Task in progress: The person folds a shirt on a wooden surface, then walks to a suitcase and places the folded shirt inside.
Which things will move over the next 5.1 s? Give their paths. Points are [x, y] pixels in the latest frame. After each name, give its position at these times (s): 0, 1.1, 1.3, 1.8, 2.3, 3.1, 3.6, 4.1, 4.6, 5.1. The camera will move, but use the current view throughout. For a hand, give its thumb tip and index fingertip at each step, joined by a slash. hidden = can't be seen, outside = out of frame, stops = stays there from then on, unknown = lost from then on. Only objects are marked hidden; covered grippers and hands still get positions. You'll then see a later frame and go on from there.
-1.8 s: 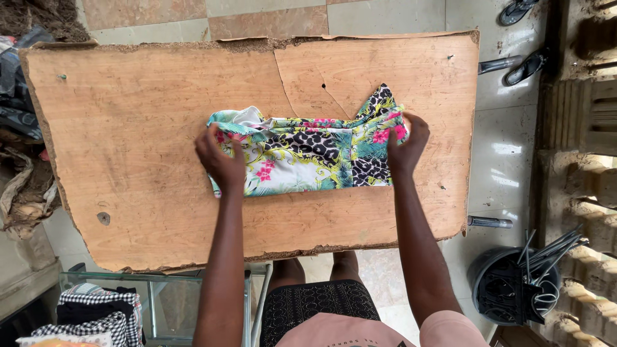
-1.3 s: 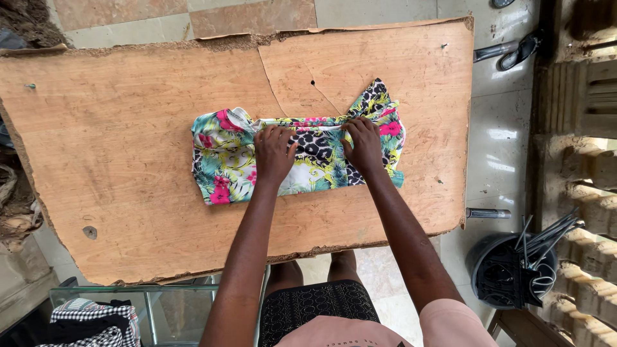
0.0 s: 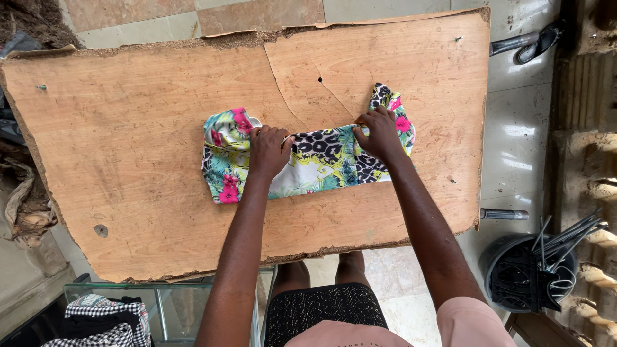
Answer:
colorful floral and leopard print shirt: [313, 159] [307, 139] [304, 121] [297, 134] [297, 151] [298, 160] stops
left hand: [293, 138]/[287, 136] [255, 123]/[253, 101] [247, 112]/[238, 88] [239, 200]/[232, 192] [241, 249]/[227, 238] [240, 260]/[239, 250] [273, 228]/[248, 201] stops
right hand: [353, 129]/[358, 124] [376, 131]/[376, 126] [376, 105]/[374, 98] [394, 176]/[385, 171] [389, 227]/[382, 217] [361, 222]/[362, 220] [383, 199]/[397, 177] [396, 189]/[406, 183] [402, 210]/[410, 206] [410, 216]/[413, 201]

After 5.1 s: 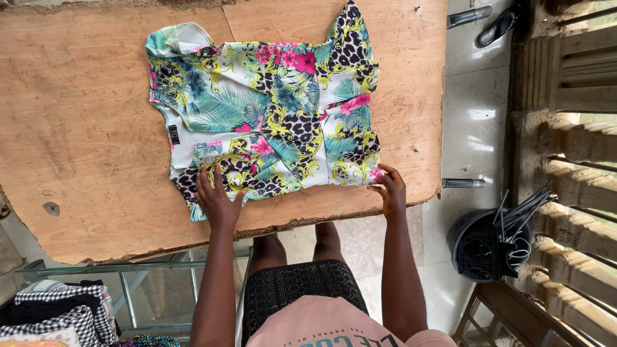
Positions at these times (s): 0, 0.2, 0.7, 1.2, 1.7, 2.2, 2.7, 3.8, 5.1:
colorful floral and leopard print shirt: [268, 118] [269, 117] [269, 119] [271, 121] [270, 120] [271, 121] [270, 123] [260, 129] [253, 125]
left hand: [244, 193]/[217, 164] [244, 193]/[217, 163] [243, 194]/[216, 164] [243, 195]/[215, 164] [242, 195]/[214, 165] [242, 195]/[215, 165] [242, 196]/[214, 165] [230, 203]/[203, 178] [184, 146]/[175, 144]
right hand: [379, 176]/[382, 161] [376, 169]/[380, 161] [375, 120]/[380, 116] [372, 123]/[379, 123] [366, 125]/[372, 121] [374, 112]/[377, 117] [361, 118]/[364, 110] [345, 171]/[348, 156] [273, 195]/[276, 187]

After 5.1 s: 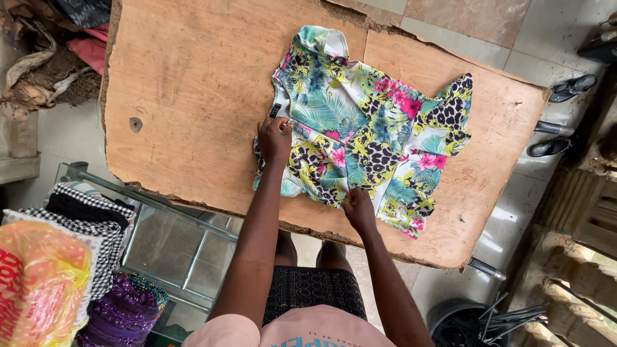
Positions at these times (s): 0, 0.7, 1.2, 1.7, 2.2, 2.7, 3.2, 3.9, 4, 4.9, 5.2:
colorful floral and leopard print shirt: [359, 135] [354, 136] [360, 140] [365, 141] [359, 145] [362, 140] [369, 134] [366, 136] [365, 135] [358, 161] [354, 173]
left hand: [292, 126]/[286, 122] [264, 165]/[254, 162] [269, 183]/[258, 176] [278, 193]/[270, 190] [268, 197]/[262, 197] [268, 167]/[254, 152] [305, 145]/[293, 119] [288, 172]/[302, 147] [286, 172]/[298, 150] [281, 195]/[287, 182] [279, 207]/[280, 201]
right hand: [342, 202]/[349, 197] [340, 201]/[348, 195] [413, 210]/[426, 203] [428, 225]/[435, 235] [427, 224]/[436, 225] [442, 211]/[454, 205] [436, 179]/[464, 171] [428, 191]/[452, 181] [407, 196]/[424, 188] [410, 219]/[408, 211] [413, 232]/[411, 226]

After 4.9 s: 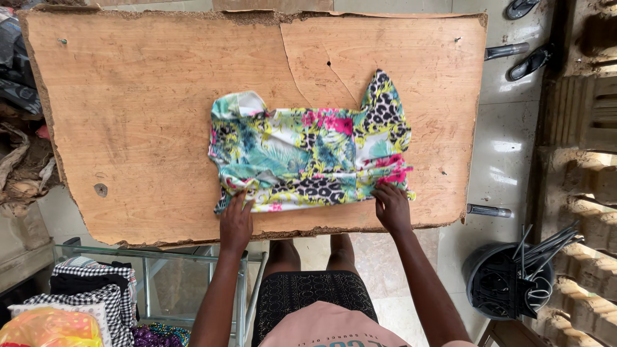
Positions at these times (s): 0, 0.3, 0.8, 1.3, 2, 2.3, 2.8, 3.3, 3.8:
colorful floral and leopard print shirt: [310, 157] [311, 170] [314, 163] [312, 154] [315, 152] [313, 152] [312, 172] [303, 117] [298, 113]
left hand: [249, 214]/[251, 200] [250, 226]/[249, 219] [242, 201]/[242, 192] [241, 153]/[238, 143] [239, 158]/[236, 151] [245, 175]/[239, 170] [270, 202]/[253, 182] [266, 156]/[239, 126] [246, 119]/[237, 102]
right hand: [377, 197]/[373, 190] [384, 208]/[381, 204] [394, 178]/[390, 176] [392, 139]/[389, 133] [380, 149]/[380, 146] [384, 163]/[382, 163] [367, 188]/[375, 165] [356, 139]/[374, 113] [374, 100]/[377, 87]

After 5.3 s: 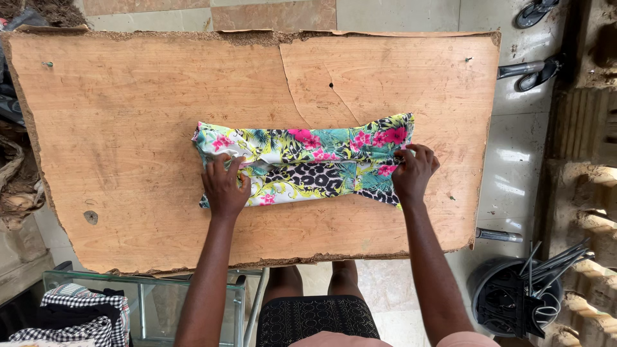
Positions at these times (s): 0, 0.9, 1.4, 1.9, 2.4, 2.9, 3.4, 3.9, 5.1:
colorful floral and leopard print shirt: [308, 164] [303, 164] [293, 167] [297, 167] [299, 167] [301, 166] [302, 169] [330, 164] [354, 163]
left hand: [242, 175]/[241, 160] [261, 166]/[235, 144] [195, 152]/[176, 149] [197, 160]/[189, 160] [211, 164]/[198, 168] [219, 170]/[212, 175] [224, 176]/[212, 173] [299, 191]/[294, 177] [295, 171]/[283, 161]
right hand: [402, 163]/[394, 156] [320, 153]/[338, 127] [317, 155]/[335, 131] [319, 155]/[336, 132] [251, 173]/[263, 142] [232, 174]/[241, 144] [259, 160]/[249, 155] [297, 171]/[295, 166] [309, 166]/[331, 143]

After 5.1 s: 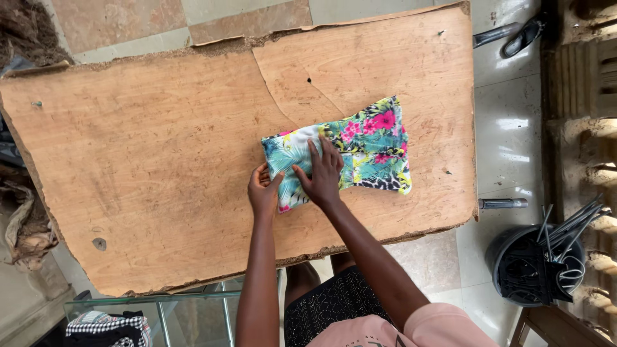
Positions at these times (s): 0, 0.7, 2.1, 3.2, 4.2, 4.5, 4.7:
colorful floral and leopard print shirt: [339, 157] [340, 157] [348, 187] [414, 246] [588, 304] outside outside
left hand: [282, 173]/[269, 165] [320, 174]/[319, 165] [334, 168]/[329, 178] [382, 223]/[401, 212] [579, 271]/[589, 264] outside outside
right hand: [294, 167]/[312, 140] [345, 161]/[343, 152] [377, 175]/[370, 169] [488, 246]/[447, 227] outside outside outside

